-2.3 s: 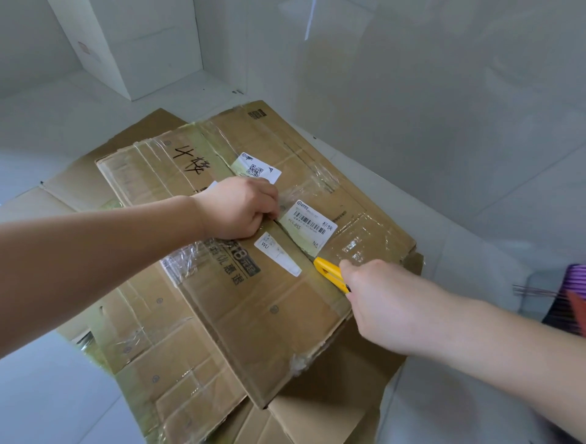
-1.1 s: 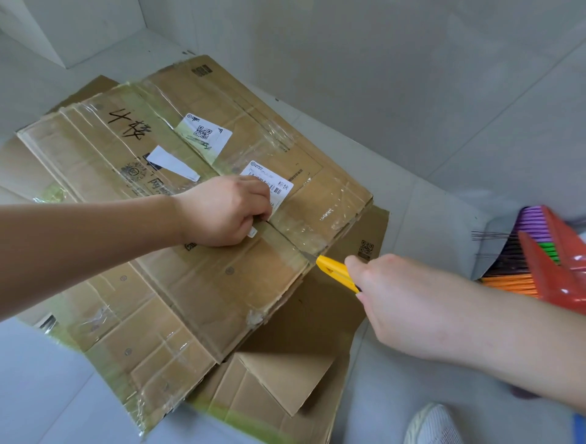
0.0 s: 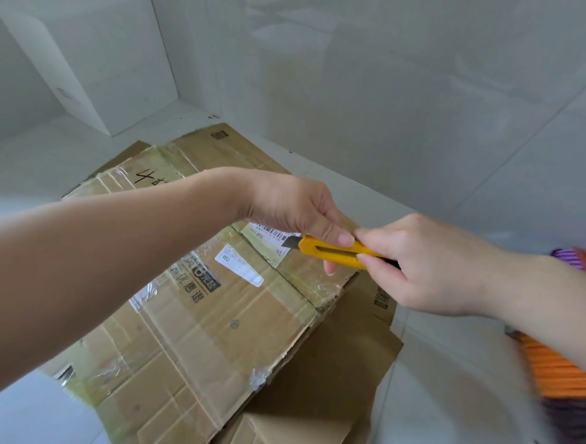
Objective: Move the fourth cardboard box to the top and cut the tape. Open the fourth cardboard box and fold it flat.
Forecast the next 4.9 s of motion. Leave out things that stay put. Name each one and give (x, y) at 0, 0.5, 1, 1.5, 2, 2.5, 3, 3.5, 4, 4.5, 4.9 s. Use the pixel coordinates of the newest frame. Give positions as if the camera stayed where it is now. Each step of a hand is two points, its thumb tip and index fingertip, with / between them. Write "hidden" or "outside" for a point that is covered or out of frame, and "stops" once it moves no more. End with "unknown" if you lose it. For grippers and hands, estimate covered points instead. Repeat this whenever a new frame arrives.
brown SF Express cardboard box: (220, 265) (220, 265) (220, 265) (220, 265) (220, 265) (220, 265) (232, 270) (234, 275) (231, 279) (235, 267) (245, 254)
yellow utility knife: (341, 254) (346, 254) (439, 180) (446, 225) (443, 232) (437, 235) (430, 239) stops
left hand: (356, 244)/(336, 264) (338, 241)/(321, 265) (386, 158)/(382, 172) (408, 210)/(403, 210) (408, 222)/(405, 221) (352, 168)/(356, 173) (227, 239)/(258, 250) (166, 227)/(151, 243) (156, 351)/(158, 310) (171, 301)/(174, 286) (218, 248)/(224, 230)
right hand: (358, 256)/(367, 268) (374, 264)/(327, 233) (427, 197)/(422, 183) (447, 236)/(442, 234) (451, 240)/(441, 240) (370, 174)/(365, 170) (263, 237)/(268, 237) (244, 247)/(254, 229) (237, 253)/(243, 225) (276, 193)/(280, 206) (341, 183)/(332, 141)

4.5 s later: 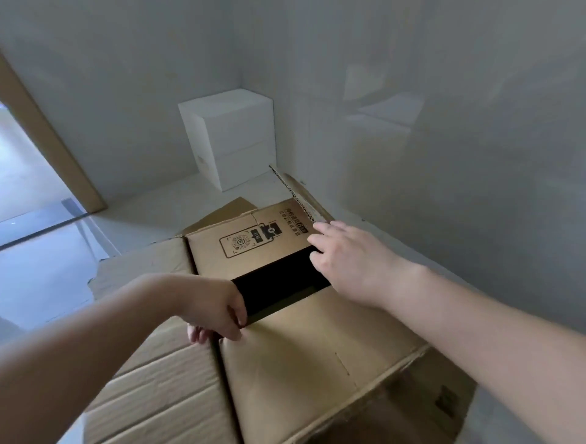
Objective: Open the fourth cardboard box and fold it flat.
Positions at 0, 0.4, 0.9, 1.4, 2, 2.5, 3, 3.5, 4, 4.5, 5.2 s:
brown SF Express cardboard box: (293, 320) (304, 309) (296, 313) (276, 293) (289, 309) (274, 305) (298, 307) (288, 310) (284, 311) (298, 293) (324, 279)
left hand: (236, 337)/(241, 324) (282, 299)/(290, 284) (270, 292)/(270, 290) (213, 226)/(218, 187) (202, 233)/(213, 222) (221, 236)/(223, 206) (283, 256)/(291, 235) (291, 263)/(302, 239) (279, 265)/(290, 242) (331, 342)/(350, 308) (319, 443)/(304, 396)
right hand: (338, 262)/(340, 274) (404, 262)/(399, 221) (341, 269)/(352, 263) (263, 238)/(272, 227) (234, 259)/(252, 267) (283, 293)/(308, 299) outside/(370, 373) outside/(369, 387) (375, 293)/(384, 272) (441, 241)/(479, 231) (439, 200)/(465, 197)

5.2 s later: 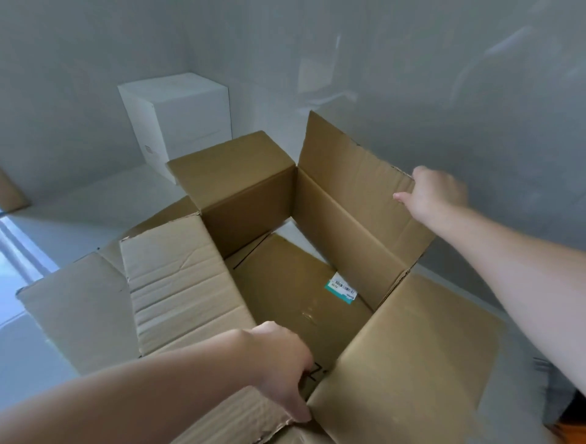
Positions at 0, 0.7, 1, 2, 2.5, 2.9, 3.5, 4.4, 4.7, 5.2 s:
brown SF Express cardboard box: (302, 265) (289, 254) (287, 255) (282, 250) (278, 255) (278, 252) (270, 270) (270, 268) (294, 213) (257, 194)
left hand: (312, 415)/(292, 377) (254, 243)/(256, 239) (276, 246)/(270, 243) (216, 244)/(248, 208) (215, 233)/(241, 216) (265, 196)/(259, 171) (277, 195)/(282, 198) (237, 209)/(233, 208) (264, 128)/(263, 127) (208, 160)/(213, 161)
right hand: (397, 188)/(418, 185) (392, 206)/(402, 202) (394, 210)/(382, 201) (362, 208)/(370, 203) (361, 211)/(366, 201) (353, 236)/(369, 225) (266, 225)/(284, 228) (274, 218)/(304, 221) (339, 162)/(370, 161) (300, 204)/(299, 204)

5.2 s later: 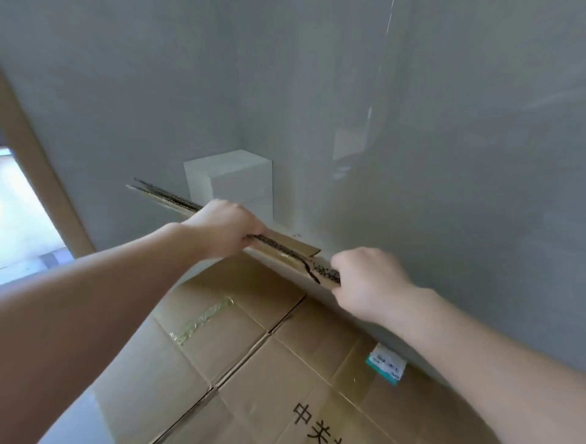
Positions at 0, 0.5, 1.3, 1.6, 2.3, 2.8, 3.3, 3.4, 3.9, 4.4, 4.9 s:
brown SF Express cardboard box: (298, 265) (294, 344) (281, 388) (284, 385) (287, 386) (292, 389) (286, 399) (283, 397) (247, 395) stops
left hand: (256, 236)/(260, 236) (182, 333)/(211, 326) outside/(207, 409) (158, 441)/(208, 409) (153, 441)/(205, 409) outside/(196, 419) outside/(174, 429) outside/(169, 416) outside/(182, 413) (143, 432)/(163, 419) (180, 424)/(187, 382)
right hand: (340, 280)/(339, 280) (249, 398)/(254, 400) outside outside outside outside outside outside outside outside outside/(294, 418)

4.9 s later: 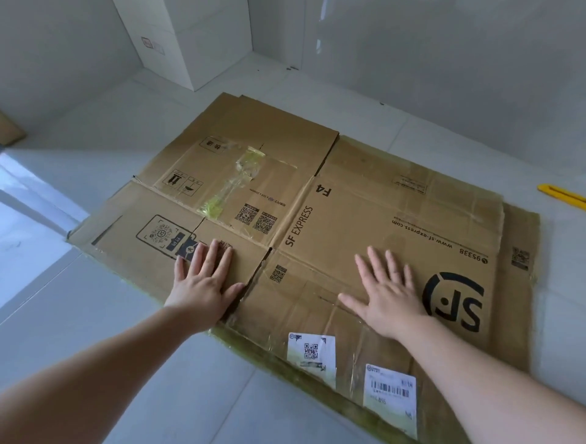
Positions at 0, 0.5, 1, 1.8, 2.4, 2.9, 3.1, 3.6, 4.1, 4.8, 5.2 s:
brown SF Express cardboard box: (307, 243) (310, 246) (307, 250) (330, 200) (386, 32) hidden hidden hidden hidden hidden hidden
stack of flattened cardboard boxes: (516, 293) (516, 293) (516, 293) (290, 256) (384, 84) hidden hidden hidden hidden hidden hidden
left hand: (244, 279)/(230, 244) (184, 326)/(221, 287) (174, 313)/(207, 282) (218, 235)/(239, 187) (278, 39)/outside unknown
right hand: (342, 291)/(359, 251) (325, 427)/(317, 351) (315, 408)/(292, 339) (404, 292)/(374, 270) (540, 101)/outside unknown

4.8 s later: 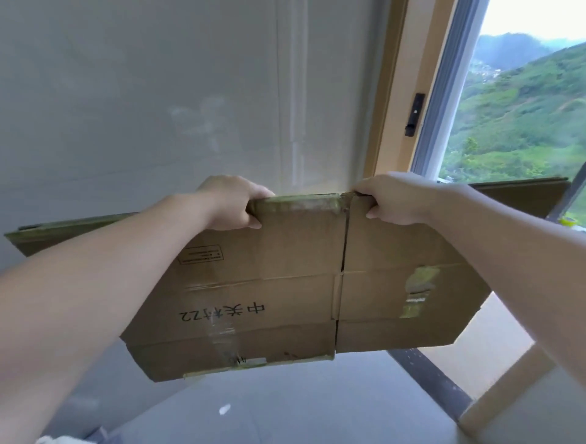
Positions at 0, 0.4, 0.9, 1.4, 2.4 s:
brown SF Express cardboard box: hidden hidden (205, 253) (206, 324) (207, 317)
stack of flattened cardboard boxes: (307, 279) (214, 256) (220, 284) (213, 342) (216, 343)
left hand: (262, 222)/(282, 197) (173, 217)/(188, 194) (179, 268)/(184, 254) (186, 336)/(191, 326) (186, 331)/(183, 321)
right hand: (369, 211)/(361, 202) (263, 199)/(257, 192) (238, 245)/(232, 243) (232, 309)/(225, 310) (231, 307)/(228, 308)

